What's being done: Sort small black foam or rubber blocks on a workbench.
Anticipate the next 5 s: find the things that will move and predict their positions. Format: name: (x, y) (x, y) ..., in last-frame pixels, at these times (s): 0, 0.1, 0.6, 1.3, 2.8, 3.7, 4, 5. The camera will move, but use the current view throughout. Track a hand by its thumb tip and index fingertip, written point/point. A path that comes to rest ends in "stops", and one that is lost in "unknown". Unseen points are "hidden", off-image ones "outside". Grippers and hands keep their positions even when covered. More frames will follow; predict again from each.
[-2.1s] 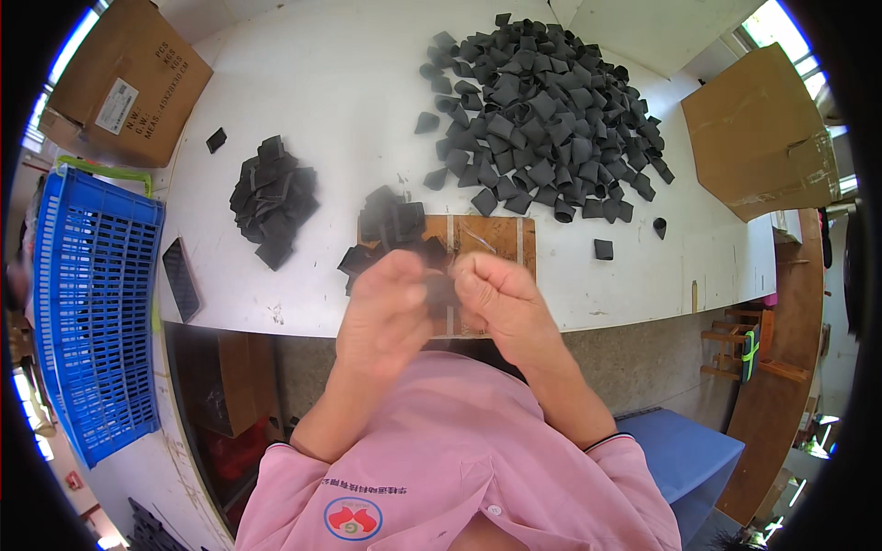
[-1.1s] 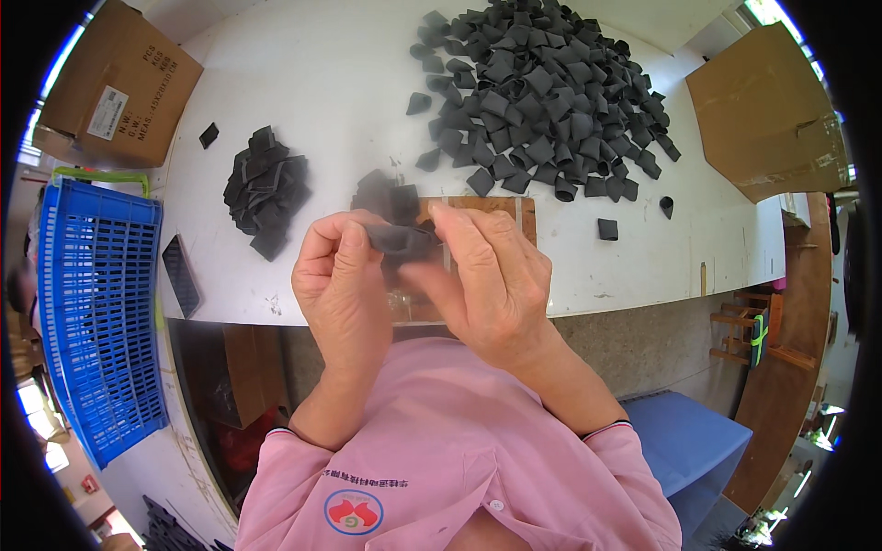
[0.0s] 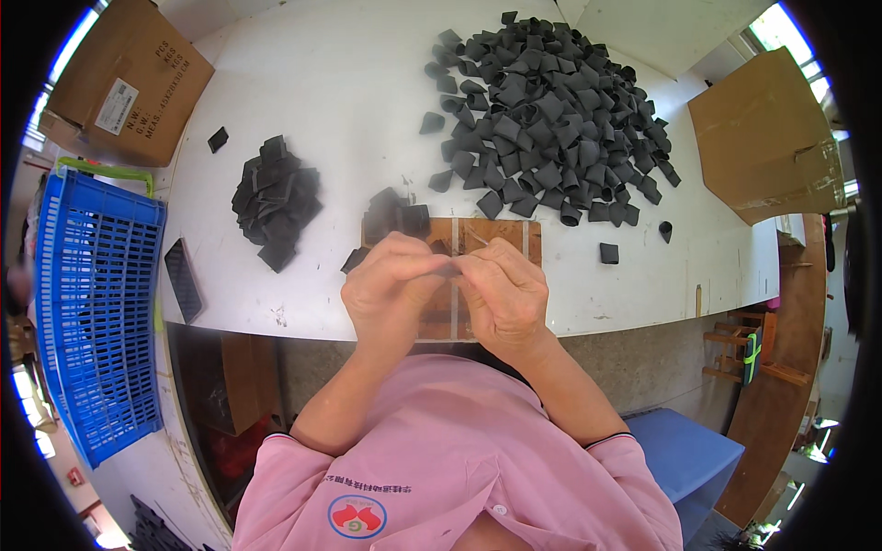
black fabric sleeve piece: hidden hidden (396, 204) (468, 319) (449, 272) (424, 269) (434, 273) hidden
left hand: (446, 277)/(439, 263) (438, 268)/(434, 255) (402, 213)/(396, 211) (440, 313)/(444, 306) (439, 261)/(427, 218) (395, 274)/(397, 270) (400, 268)/(403, 265) (362, 206)/(360, 207)
right hand: (453, 272)/(458, 266) (455, 270)/(459, 264) (488, 281)/(477, 286) (474, 297)/(465, 303) (468, 261)/(476, 247) (448, 277)/(458, 263) (453, 278)/(465, 267) (441, 319)/(441, 309)

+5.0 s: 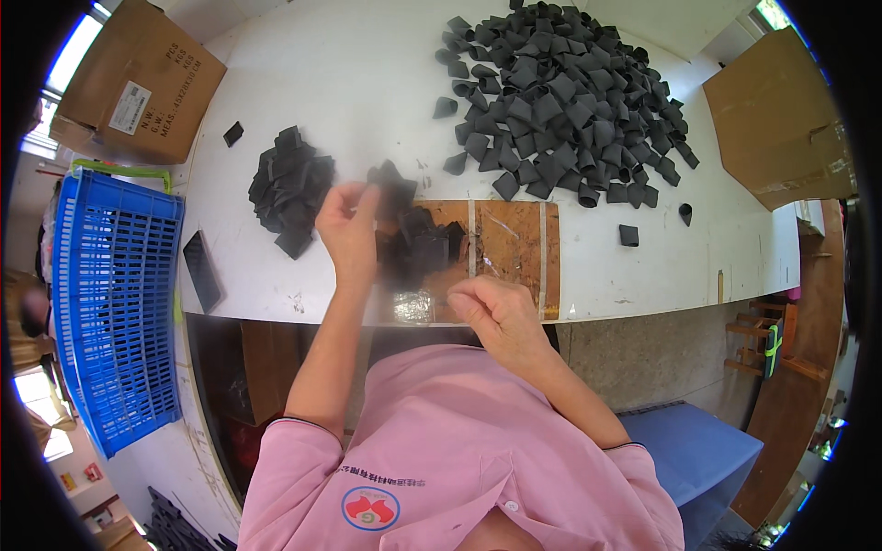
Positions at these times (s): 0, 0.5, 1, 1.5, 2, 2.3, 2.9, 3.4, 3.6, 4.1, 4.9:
black fabric sleeve piece: (390, 196) (422, 259) (437, 294) (444, 295) (461, 287) (464, 291) (461, 280) (450, 268) (454, 256) (434, 243) hidden
left hand: (373, 190)/(371, 191) (398, 252)/(404, 241) (430, 286)/(425, 290) (436, 295)/(436, 292) (461, 300)/(455, 298) (452, 283)/(447, 283) (440, 280)/(439, 268) (415, 261)/(420, 243) (425, 240)/(435, 225) (407, 233)/(413, 232) (383, 185)/(368, 173)
right hand: (454, 299)/(454, 290) (454, 270)/(453, 263) (465, 290)/(458, 283) (472, 292)/(466, 283) (463, 296)/(473, 288) (473, 280)/(477, 281) (471, 276)/(475, 267) (467, 238)/(470, 269) (463, 230)/(463, 256) (447, 264)/(470, 232) (573, 160)/(543, 162)

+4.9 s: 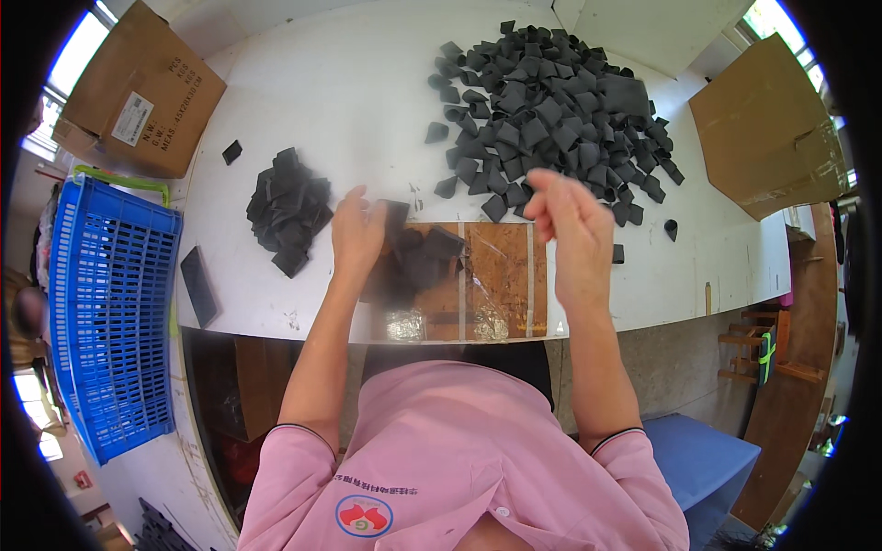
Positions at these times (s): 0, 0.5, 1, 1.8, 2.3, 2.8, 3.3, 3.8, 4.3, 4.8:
black fabric sleeve piece: hidden (395, 241) (451, 296) (459, 298) (444, 306) (457, 298) (445, 271) (441, 268) (418, 260) (440, 266)
left hand: (379, 207)/(365, 195) (373, 233)/(374, 228) (434, 296)/(434, 293) (441, 298)/(437, 278) (426, 304)/(421, 290) (432, 287)/(438, 251) (421, 263)/(427, 237) (417, 259)/(421, 255) (385, 256)/(395, 252) (422, 277)/(420, 245)
right hand: (559, 185)/(531, 187) (448, 316)/(460, 302) (469, 314)/(479, 312) (473, 291)/(471, 286) (458, 311)/(464, 319) (475, 266)/(475, 289) (456, 257)/(461, 280) (445, 290)/(460, 255) (459, 269)/(459, 255) (462, 269)/(470, 265)

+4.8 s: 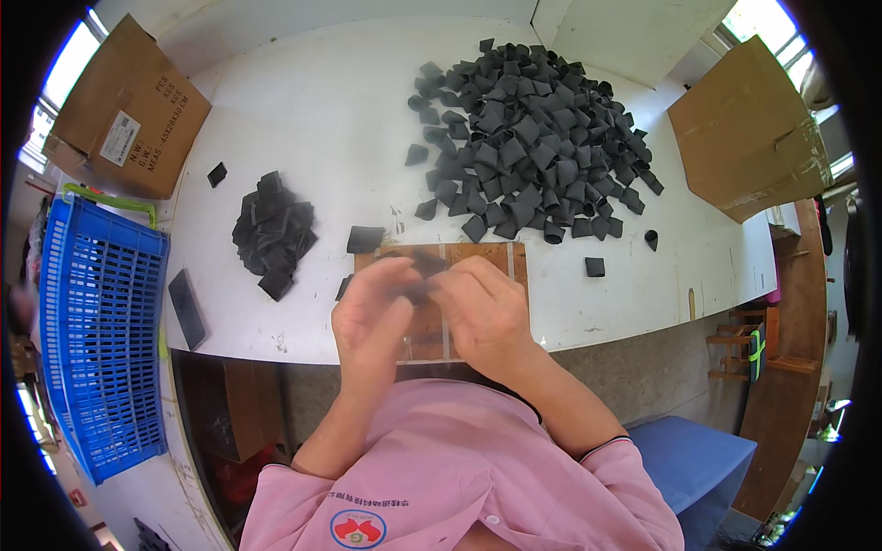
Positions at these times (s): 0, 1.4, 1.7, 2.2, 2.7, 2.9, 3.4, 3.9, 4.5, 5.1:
black fabric sleeve piece: (419, 289) (562, 138) hidden hidden hidden hidden hidden hidden hidden hidden
black fabric sleeve piece: (365, 240) (365, 240) (367, 247) (431, 320) (442, 336) (446, 332) (434, 326) (432, 332) (423, 297) (423, 291)
left hand: (401, 301)/(399, 270) (359, 251)/(349, 238) (355, 248)/(352, 248) (411, 319)/(408, 311) (430, 333)/(426, 329) (441, 339)/(431, 339) (415, 324)/(404, 309) (410, 331)/(410, 317) (400, 289)/(400, 269) (397, 278)/(374, 235)
right hand: (440, 292)/(448, 287) (557, 188)/(558, 191) (448, 336)/(455, 325) (446, 339)/(455, 334) (439, 351)/(455, 337) (439, 348)/(455, 331) (449, 324)/(449, 311) (446, 324)/(446, 334) (432, 271)/(432, 294) (442, 277)/(448, 272)

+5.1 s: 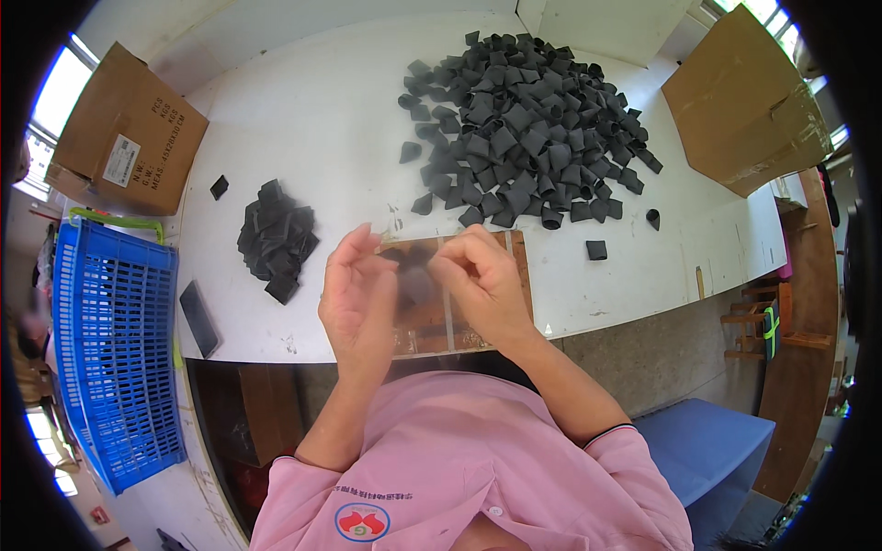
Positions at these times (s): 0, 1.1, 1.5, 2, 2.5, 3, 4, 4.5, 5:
black fabric sleeve piece: (416, 282) (392, 281) (406, 288) (413, 277) (456, 276) (444, 299) (450, 320) (474, 307) hidden
black fabric sleeve piece: hidden hidden hidden hidden hidden hidden (390, 260) (390, 260) (370, 249)
left hand: (391, 271)/(367, 232) (349, 271)/(359, 272) (379, 286)/(378, 280) (413, 281)/(403, 279) (429, 314)/(412, 290) (429, 303)/(425, 296) (438, 310)/(440, 315) (411, 303)/(412, 302) (361, 250)/(354, 252)
right hand: (435, 268)/(442, 263) (421, 288)/(429, 271) (433, 286)/(435, 273) (426, 282)/(430, 274) (472, 284)/(463, 303) (467, 308)/(474, 306) (470, 317)/(464, 309) (487, 286)/(480, 279) (474, 310)/(474, 292)

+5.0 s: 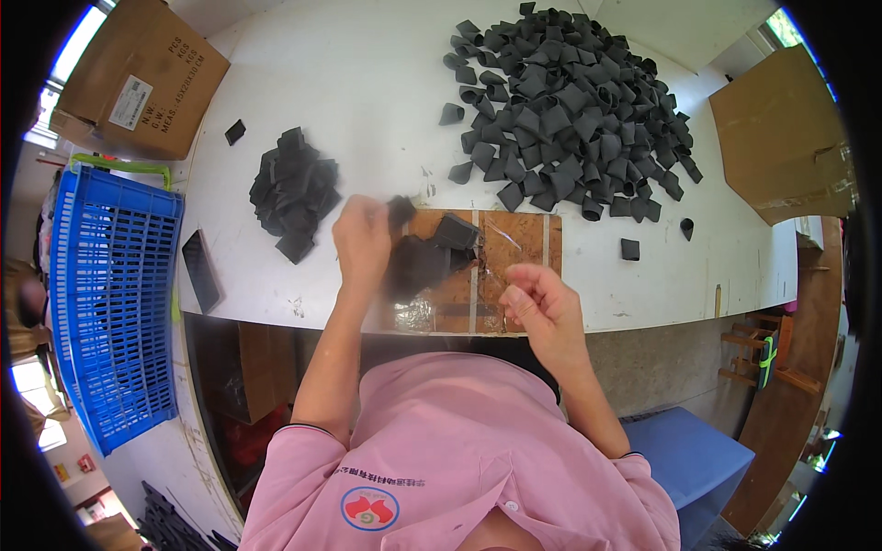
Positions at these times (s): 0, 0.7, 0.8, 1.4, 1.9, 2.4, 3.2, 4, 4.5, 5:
black fabric sleeve piece: (398, 214) (517, 332) (515, 333) (502, 311) (499, 308) (462, 266) (472, 265) (478, 259) (488, 263) (447, 275)
left hand: (387, 213)/(380, 213) (479, 311)/(482, 302) (495, 324)/(493, 316) (492, 315)/(487, 313) (481, 313)/(478, 289) (435, 257)/(438, 230) (447, 266)/(462, 245) (452, 267)/(463, 247) (454, 257)/(471, 248) (417, 261)/(415, 253)
right hand: (508, 296)/(509, 275) (526, 314)/(506, 300) (526, 317)/(505, 304) (501, 317)/(514, 304) (508, 304)/(505, 302) (484, 239)/(483, 267) (478, 274)/(488, 244) (471, 268)/(480, 260) (481, 283)/(502, 247) (471, 268)/(481, 256)

